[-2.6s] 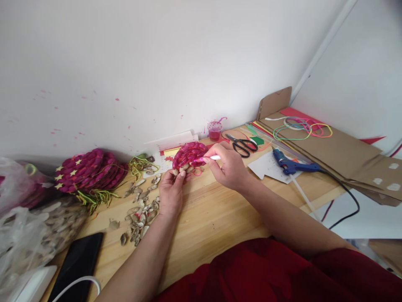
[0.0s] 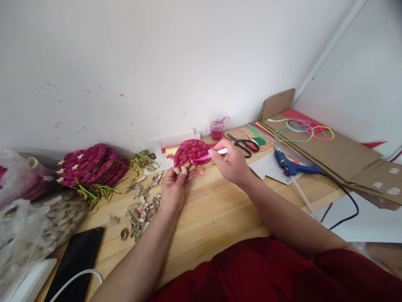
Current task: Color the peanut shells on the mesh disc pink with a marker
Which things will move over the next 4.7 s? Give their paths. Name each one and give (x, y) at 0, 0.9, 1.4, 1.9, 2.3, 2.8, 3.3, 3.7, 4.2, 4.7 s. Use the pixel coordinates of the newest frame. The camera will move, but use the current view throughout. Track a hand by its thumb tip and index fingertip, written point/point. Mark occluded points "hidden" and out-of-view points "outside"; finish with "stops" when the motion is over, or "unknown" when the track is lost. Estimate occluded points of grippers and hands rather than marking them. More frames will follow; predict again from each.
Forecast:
pink and white marker: (213, 154) (213, 153) (212, 154) (210, 157) (210, 157) (208, 158) (204, 164) (206, 161) stops
left hand: (188, 169)/(181, 175) (190, 169)/(181, 175) (188, 169)/(182, 173) (187, 168)/(183, 167) (186, 167)/(183, 165) (188, 167)/(183, 171) stops
right hand: (209, 150)/(214, 154) (209, 150)/(214, 154) (208, 152)/(214, 155) (208, 153)/(213, 158) (206, 154)/(211, 159) (205, 156)/(208, 159) (200, 162)/(205, 166) (202, 160)/(207, 164) stops

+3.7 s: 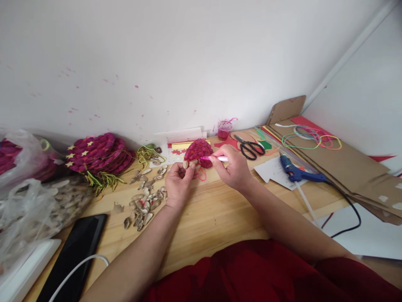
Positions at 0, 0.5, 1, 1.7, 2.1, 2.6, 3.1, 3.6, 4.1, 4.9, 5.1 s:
pink peanut shell disc: (199, 153) (200, 153) (200, 153) (199, 153) (197, 155) (197, 159) stops
pink and white marker: (214, 159) (215, 158) (215, 158) (214, 161) (210, 163) (210, 161) (210, 164) (211, 161) (211, 166) stops
right hand: (211, 157)/(215, 162) (212, 157)/(215, 161) (212, 157)/(216, 161) (209, 160)/(213, 164) (206, 163)/(210, 167) (206, 162)/(207, 163) (207, 163)/(208, 165) (208, 161)/(209, 162) (206, 164)/(208, 168) stops

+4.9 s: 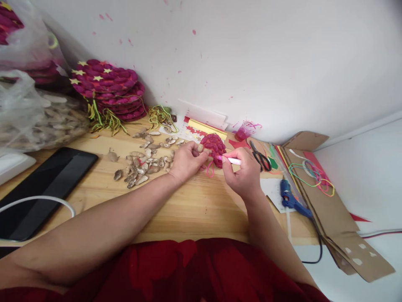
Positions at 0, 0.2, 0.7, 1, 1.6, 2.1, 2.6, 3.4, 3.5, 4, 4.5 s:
right hand: (224, 157)/(225, 161) (225, 156)/(226, 159) (225, 156)/(226, 160) (229, 155)/(230, 158) (232, 153)/(233, 156) (228, 156)/(228, 159) (226, 157)/(226, 160) (227, 156)/(228, 159) (230, 155)/(230, 158) (227, 156)/(227, 159) (226, 157)/(226, 160)

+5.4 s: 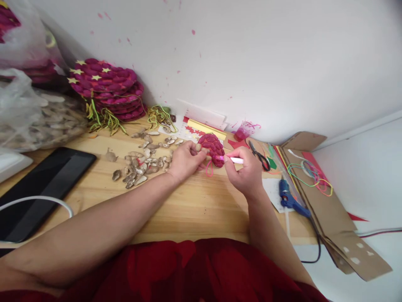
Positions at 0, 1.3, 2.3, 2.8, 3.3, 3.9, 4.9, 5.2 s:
pink peanut shell disc: (212, 148) (216, 148) (212, 149) (215, 148) (217, 149) (219, 148) stops
pink and white marker: (230, 159) (243, 153) (231, 157) (278, 122) (254, 127) (263, 126) (228, 151) (232, 149)
right hand: (225, 157)/(226, 160) (240, 150)/(240, 154) (228, 156)/(227, 159) (273, 119)/(273, 123) (249, 126)/(250, 129) (259, 121)/(259, 126) (226, 149)/(227, 151) (229, 147)/(230, 147)

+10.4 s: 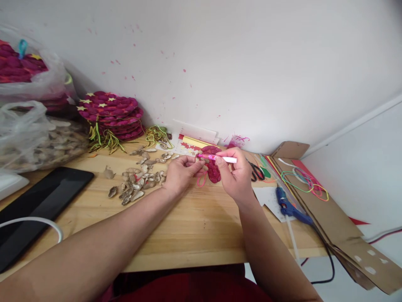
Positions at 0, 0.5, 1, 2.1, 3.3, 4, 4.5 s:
pink and white marker: (219, 159) (220, 156) (220, 158) (221, 157) (225, 156) (229, 157) (230, 157)
right hand: (218, 157)/(219, 157) (218, 156)/(219, 156) (220, 156)/(220, 157) (221, 155)/(221, 157) (225, 153)/(226, 156) stops

